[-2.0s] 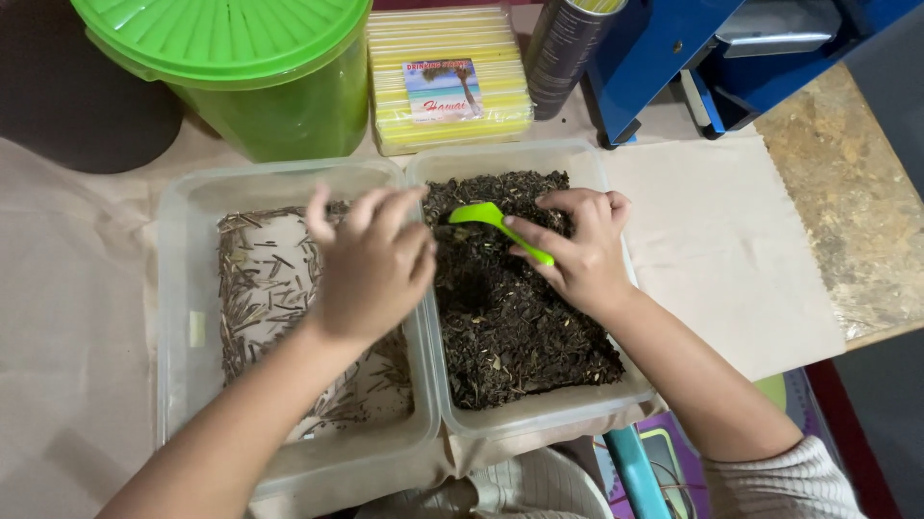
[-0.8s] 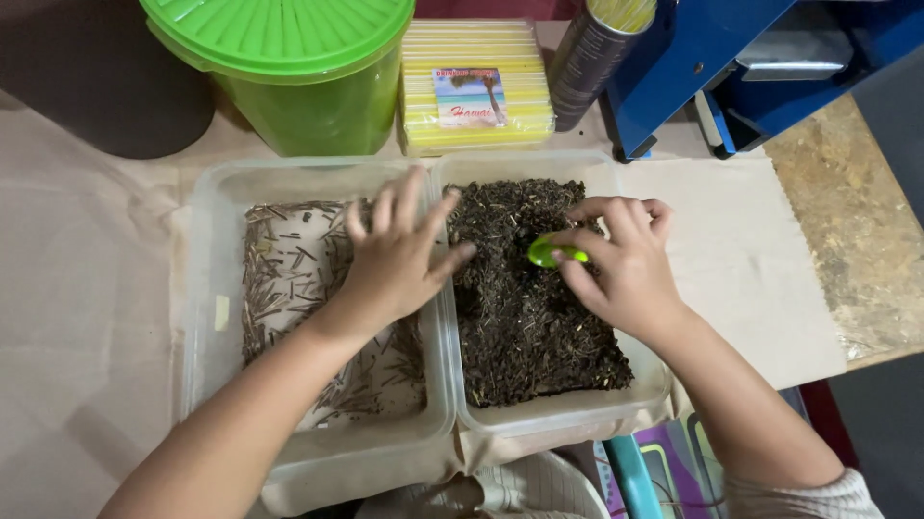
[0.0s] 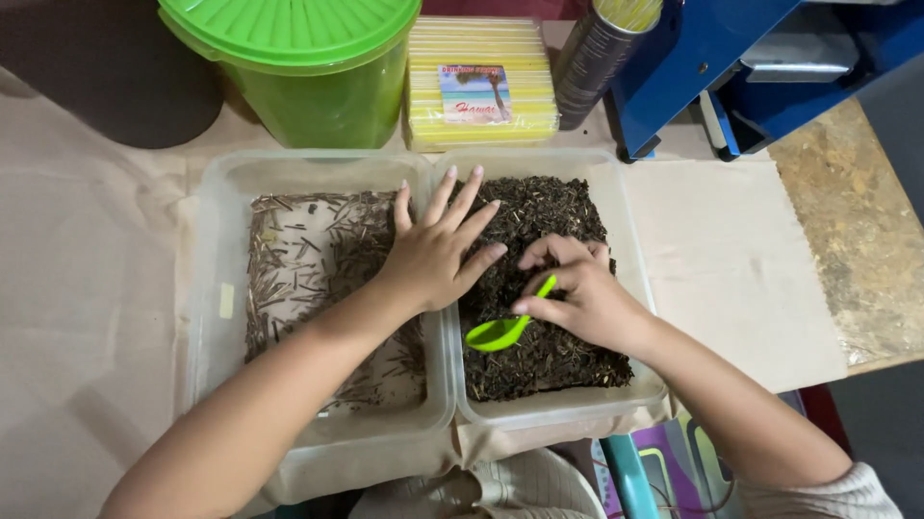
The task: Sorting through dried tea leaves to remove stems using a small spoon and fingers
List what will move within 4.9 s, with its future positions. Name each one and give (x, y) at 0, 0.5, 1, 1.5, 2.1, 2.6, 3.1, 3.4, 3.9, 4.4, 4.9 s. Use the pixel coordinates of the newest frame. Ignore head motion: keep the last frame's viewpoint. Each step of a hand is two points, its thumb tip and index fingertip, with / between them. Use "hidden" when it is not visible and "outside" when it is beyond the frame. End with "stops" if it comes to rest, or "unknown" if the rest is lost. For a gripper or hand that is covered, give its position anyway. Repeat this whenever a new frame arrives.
small green plastic spoon: (514, 321) (552, 257) (540, 348) (578, 251) (515, 281) (508, 270) (532, 262) (552, 257) (558, 253) (596, 224) (609, 241)
left hand: (506, 245)/(493, 211) (498, 239)/(463, 211) (497, 237)/(464, 210) (492, 236)/(469, 204) (463, 226)/(451, 187) (463, 224)/(451, 188) (471, 229)/(462, 211) (501, 262)/(476, 262) (484, 251)/(480, 253) (472, 239)/(468, 246) (449, 227)/(436, 200)
right hand: (512, 309)/(528, 309) (550, 234)/(566, 250) (514, 319)/(547, 333) (590, 210)/(580, 239) (532, 282)/(541, 273) (528, 268)/(532, 258) (566, 258)/(554, 250) (588, 267)/(572, 247) (590, 270)/(582, 246) (607, 244)/(602, 221) (625, 258)/(622, 237)

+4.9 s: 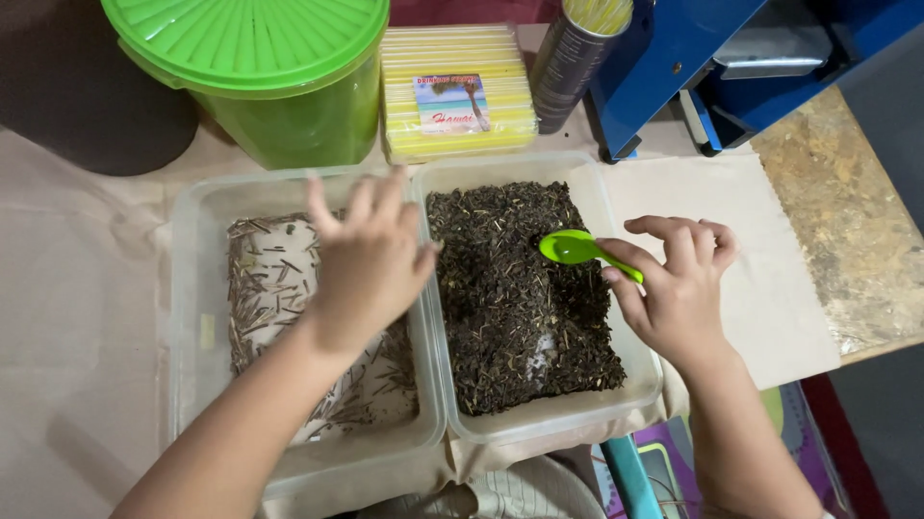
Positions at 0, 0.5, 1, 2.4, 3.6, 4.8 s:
small green plastic spoon: (589, 251) (550, 264) (538, 268) (559, 237) (533, 243) (534, 260)
left hand: (426, 245)/(412, 218) (476, 290)/(476, 257) (471, 289)/(474, 274) (415, 232)/(419, 247) (423, 259)/(440, 254) (426, 266)/(444, 260)
right hand: (606, 268)/(602, 246) (560, 271)/(574, 259) (551, 266)/(561, 261) (580, 253)/(572, 236) (559, 243)/(554, 232) (554, 261)/(556, 254)

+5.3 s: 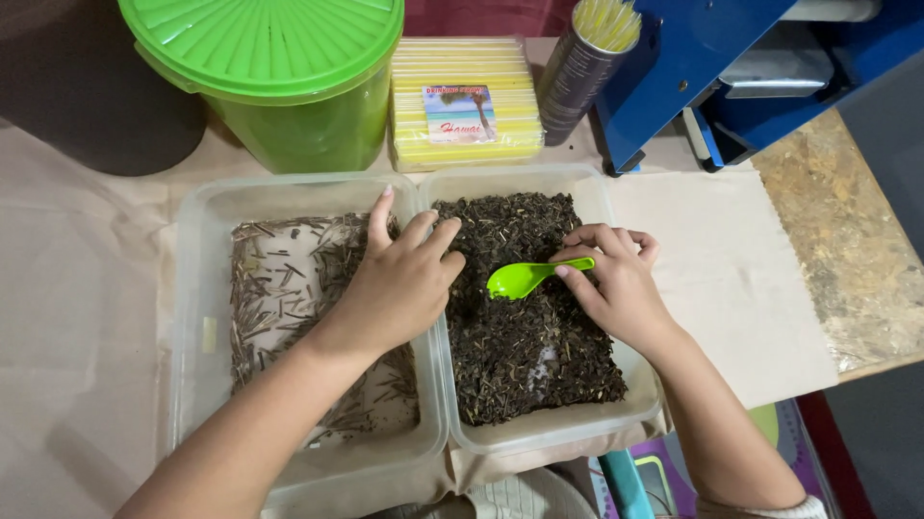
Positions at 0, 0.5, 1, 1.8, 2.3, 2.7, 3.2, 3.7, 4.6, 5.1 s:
small green plastic spoon: (536, 274) (547, 274) (548, 262) (562, 268) (541, 281) (550, 283) (551, 282) (547, 286) (551, 255) (586, 261)
left hand: (435, 277)/(453, 272) (454, 291)/(474, 291) (456, 288)/(471, 286) (453, 290)/(465, 287) (460, 294)/(466, 288) (476, 307)/(485, 300) (492, 318)/(503, 305) (494, 318)/(493, 315) (490, 305)/(487, 308) (485, 303)/(487, 301)
right hand: (559, 269)/(556, 262) (577, 254)/(568, 255) (555, 286)/(555, 261) (578, 266)/(585, 264) (553, 274)/(561, 270) (574, 260)/(571, 266) (576, 258)/(565, 264) (573, 262)/(559, 268) (556, 277)/(551, 254) (604, 261)/(606, 257)

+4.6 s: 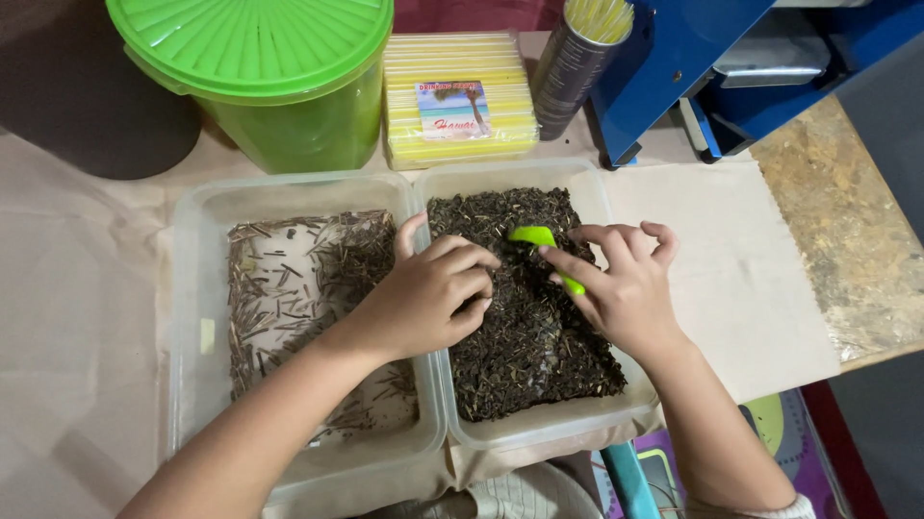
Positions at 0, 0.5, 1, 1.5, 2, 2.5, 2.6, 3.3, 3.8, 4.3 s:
small green plastic spoon: (547, 251) (583, 256) (554, 283) (534, 301) (538, 299) (539, 299) (540, 298) (576, 240) (557, 276) (556, 282)
left hand: (487, 302)/(484, 305) (482, 300)/(484, 298) (481, 303)/(484, 302) (484, 340)/(486, 326) (495, 325)/(490, 316) (498, 325)/(508, 324) (499, 325)/(504, 324) (388, 256)/(399, 253) (425, 295)/(440, 269) (457, 314)/(459, 286)
right hand: (552, 273)/(547, 249) (600, 255)/(603, 251) (564, 276)/(579, 276) (538, 294)/(549, 297) (546, 274)/(554, 290) (553, 271)/(556, 291) (554, 269)/(555, 288) (582, 265)/(580, 242) (566, 270)/(571, 264) (561, 269)/(567, 264)

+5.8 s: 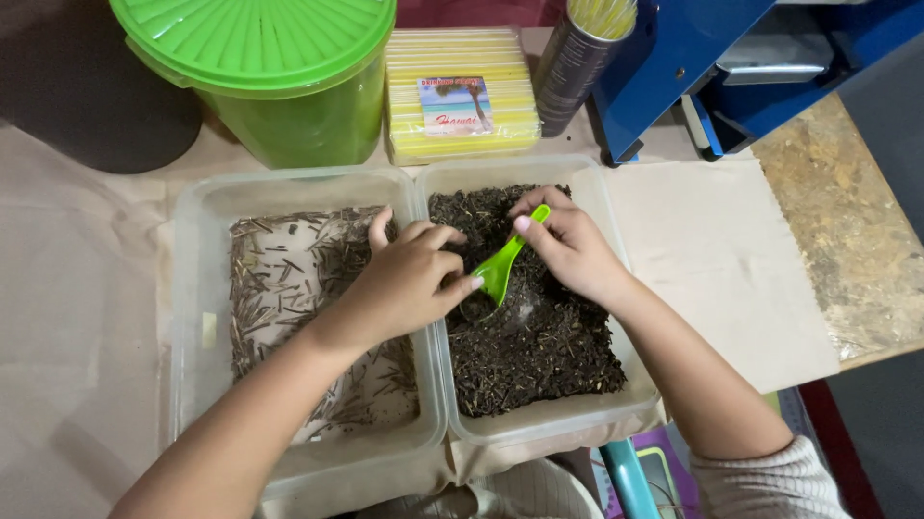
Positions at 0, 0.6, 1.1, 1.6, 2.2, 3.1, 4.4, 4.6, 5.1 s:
small green plastic spoon: (502, 259) (508, 263) (511, 259) (516, 250) (500, 243) (475, 300) (482, 291) (487, 314) (490, 290)
left hand: (477, 280)/(459, 285) (469, 293)/(459, 295) (471, 284)/(459, 293) (465, 272)/(459, 279) (379, 261)/(382, 243) (440, 288)/(436, 235) (440, 288)/(456, 249) (439, 288)/(453, 242) (441, 282)/(465, 267)
right hand: (519, 223)/(517, 242) (524, 225)/(520, 244) (532, 216)/(524, 235) (543, 206)/(528, 228) (509, 243)/(511, 228) (478, 284)/(482, 272) (496, 261)/(498, 260) (496, 294)/(512, 294) (505, 248)/(517, 256)

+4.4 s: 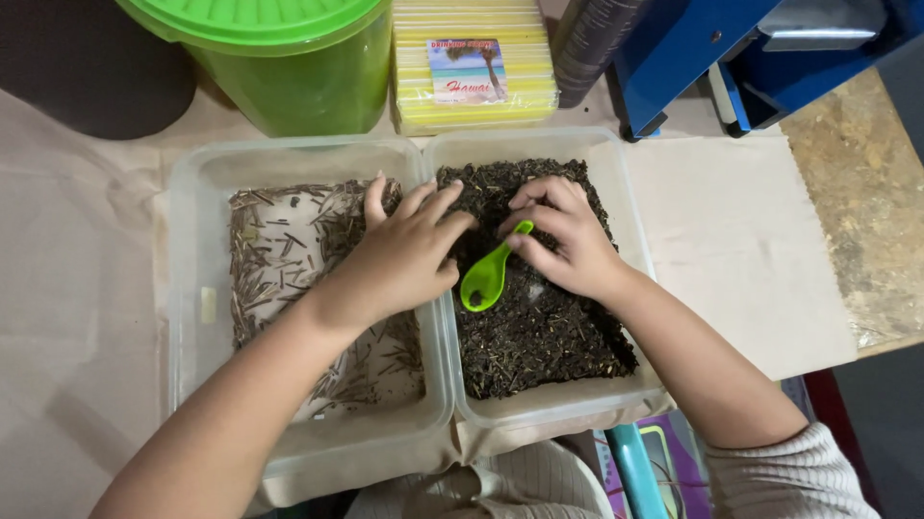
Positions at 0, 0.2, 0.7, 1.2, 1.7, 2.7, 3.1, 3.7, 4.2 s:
small green plastic spoon: (492, 270) (497, 294) (500, 269) (517, 252) (518, 252) (520, 247) (515, 244) (522, 236) (520, 226)
left hand: (448, 266)/(465, 225) (446, 266)/(462, 217) (450, 260)/(475, 244) (465, 302)/(475, 295) (473, 294)/(475, 298) (492, 285)/(479, 281) (450, 282)/(447, 263) (486, 293)/(480, 294) (481, 276)/(481, 278)
right hand: (508, 238)/(510, 238) (507, 273)/(523, 274) (517, 225)/(529, 233) (541, 204)/(541, 214) (541, 201)/(541, 213) (545, 197)/(545, 209) (548, 193)/(546, 209) (557, 184)/(554, 198) (560, 179)/(553, 194)

